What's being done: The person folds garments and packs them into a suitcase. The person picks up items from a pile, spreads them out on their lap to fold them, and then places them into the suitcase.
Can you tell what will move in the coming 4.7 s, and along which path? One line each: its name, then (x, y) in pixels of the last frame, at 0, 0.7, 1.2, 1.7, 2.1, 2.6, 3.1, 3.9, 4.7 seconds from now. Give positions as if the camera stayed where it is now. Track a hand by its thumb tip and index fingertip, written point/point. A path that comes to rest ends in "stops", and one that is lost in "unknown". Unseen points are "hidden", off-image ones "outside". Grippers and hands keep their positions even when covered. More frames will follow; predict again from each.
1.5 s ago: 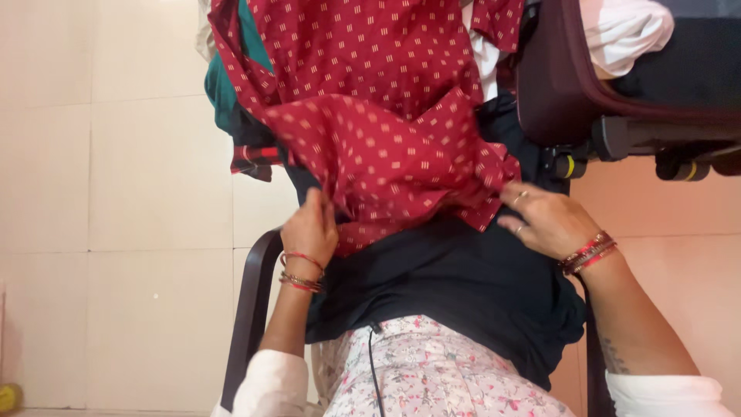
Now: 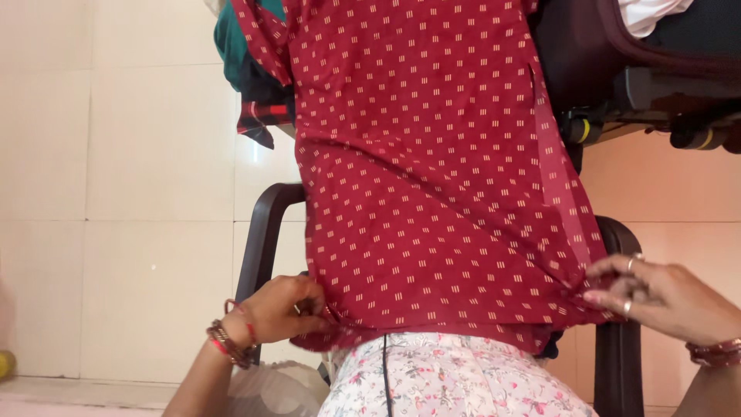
red patterned tunic: (423, 162) (418, 152) (431, 148) (430, 135) (421, 126) (417, 134) (425, 141) (428, 156) (416, 150)
left hand: (321, 325)/(314, 315) (325, 308)/(334, 299) (330, 299)/(336, 286) (347, 177)/(312, 172) (345, 173)/(310, 163) (347, 208)/(346, 200) (296, 259)/(302, 237) (297, 308)/(286, 257) (307, 311)/(315, 252)
right hand: (586, 291)/(597, 281) (527, 154)/(530, 124) (548, 162)/(562, 125) (567, 144)/(575, 117) (551, 150)/(550, 140) (554, 177)/(566, 139) (618, 213)/(612, 187) (660, 256)/(637, 251) (632, 251)/(599, 225)

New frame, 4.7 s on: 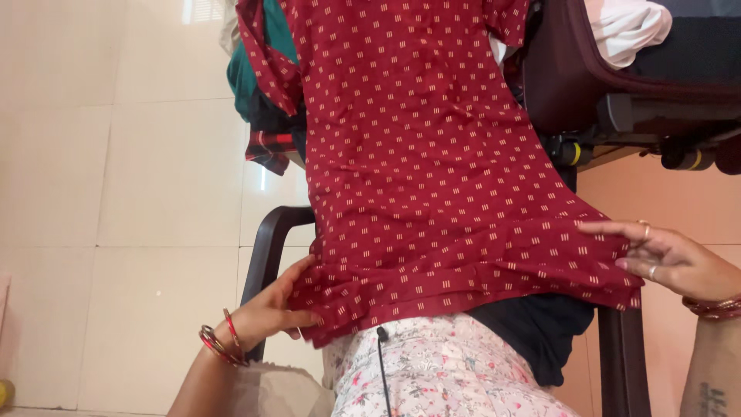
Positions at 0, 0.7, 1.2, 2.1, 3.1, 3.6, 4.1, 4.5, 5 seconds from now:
red patterned tunic: (417, 162) (405, 91) (401, 81) (412, 122) (409, 125) (409, 125) (419, 116) (411, 116) (425, 143)
left hand: (311, 314)/(320, 258) (349, 199)/(322, 166) (355, 181)/(349, 163) (360, 239)/(355, 239) (406, 293)/(409, 277) (401, 273)/(398, 267) (379, 235)/(370, 215) (356, 217)/(359, 217) (369, 254)/(364, 242)
right hand: (622, 259)/(590, 236) (551, 171)/(561, 142) (497, 145)/(489, 121) (524, 256)/(529, 244) (483, 276)/(480, 268) (486, 283)/(479, 271) (522, 227)/(523, 207) (551, 201)/(540, 191) (551, 257)/(544, 242)

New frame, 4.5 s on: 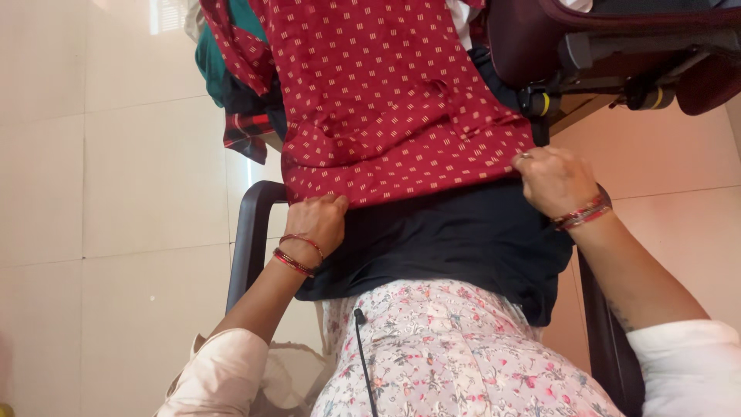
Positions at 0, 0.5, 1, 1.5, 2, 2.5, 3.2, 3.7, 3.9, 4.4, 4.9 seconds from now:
red patterned tunic: (380, 102) (396, 128) (398, 126) (400, 126) (396, 122) (401, 114) (396, 116) (392, 107) (392, 104) (397, 119) (388, 107)
left hand: (336, 210)/(339, 210) (352, 245)/(346, 234) (340, 202)/(336, 180) (356, 132)/(333, 97) (385, 205)/(360, 157) (357, 254)/(367, 222) (352, 236)/(366, 208) (345, 236)/(352, 221) (336, 236)/(343, 232) (330, 269)/(341, 264) (294, 178)/(299, 166)
right hand: (528, 174)/(516, 165) (532, 229)/(525, 216) (486, 171)/(487, 145) (497, 106)/(507, 69) (481, 217)/(477, 167) (513, 231)/(488, 195) (524, 214)/(497, 185) (532, 212)/(509, 191) (537, 205)/(524, 188) (550, 235)/(533, 221) (530, 124)/(518, 114)

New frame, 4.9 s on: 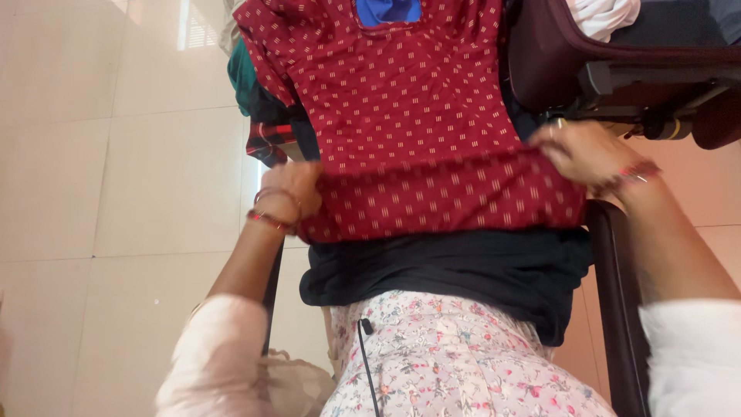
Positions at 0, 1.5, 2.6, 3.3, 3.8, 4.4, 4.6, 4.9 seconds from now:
red patterned tunic: (408, 130) (405, 117) (409, 158) (409, 155) (426, 203) (437, 200) (433, 197) (431, 195)
left hand: (311, 192)/(317, 181) (349, 212)/(353, 193) (338, 185)/(332, 153) (347, 205)/(342, 195) (352, 214)/(333, 207) (309, 126)/(298, 138) (292, 102)/(293, 108) (279, 97)/(284, 95)
right hand: (546, 155)/(534, 144) (534, 194)/(506, 178) (517, 152)/(515, 119) (535, 179)/(507, 165) (531, 214)/(521, 188) (526, 118)/(527, 115) (542, 96)/(544, 91) (547, 89)/(544, 67)

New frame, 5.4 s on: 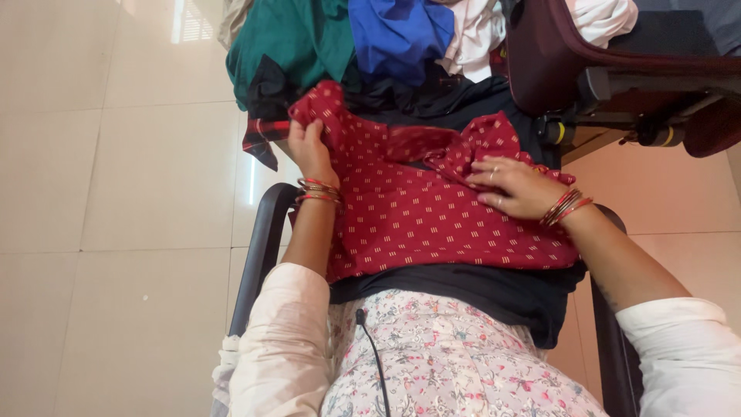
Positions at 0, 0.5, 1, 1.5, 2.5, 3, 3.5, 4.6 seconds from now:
red patterned tunic: (431, 206) (436, 204) (433, 206) (434, 207) (443, 203) (450, 208) (446, 203) (433, 167)
left hand: (317, 115)/(315, 102) (350, 143)/(355, 159) (317, 124)/(316, 120) (325, 117)/(288, 103) (396, 184)/(409, 155) (377, 150)/(354, 140) (353, 144)/(335, 147) (380, 145)/(346, 119)
right hand: (485, 196)/(468, 178) (431, 152)/(445, 131) (421, 165)/(408, 150) (491, 180)/(481, 150) (495, 127)/(498, 122) (520, 159)/(532, 149) (511, 149)/(529, 145) (479, 154)/(490, 129)

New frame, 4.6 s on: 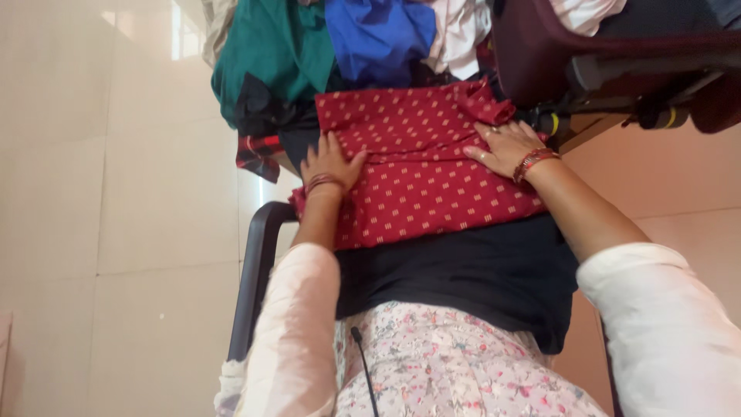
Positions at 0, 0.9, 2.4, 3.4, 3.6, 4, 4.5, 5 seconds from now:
red patterned tunic: (423, 168) (420, 168) (417, 153) (413, 118) (405, 130) (433, 181) (435, 187) (429, 178)
left hand: (367, 151)/(331, 127) (343, 242)/(344, 229) (407, 181)/(385, 136) (393, 138)/(406, 120) (368, 149)/(393, 127) (382, 213)/(377, 173) (416, 156)/(412, 133) (419, 218)/(409, 165)
right hand: (469, 151)/(478, 123) (536, 204)/(493, 175) (463, 190)/(470, 133) (428, 185)/(435, 111) (434, 182)/(434, 107) (471, 210)/(426, 183) (471, 213)/(433, 191) (468, 207)/(438, 184)

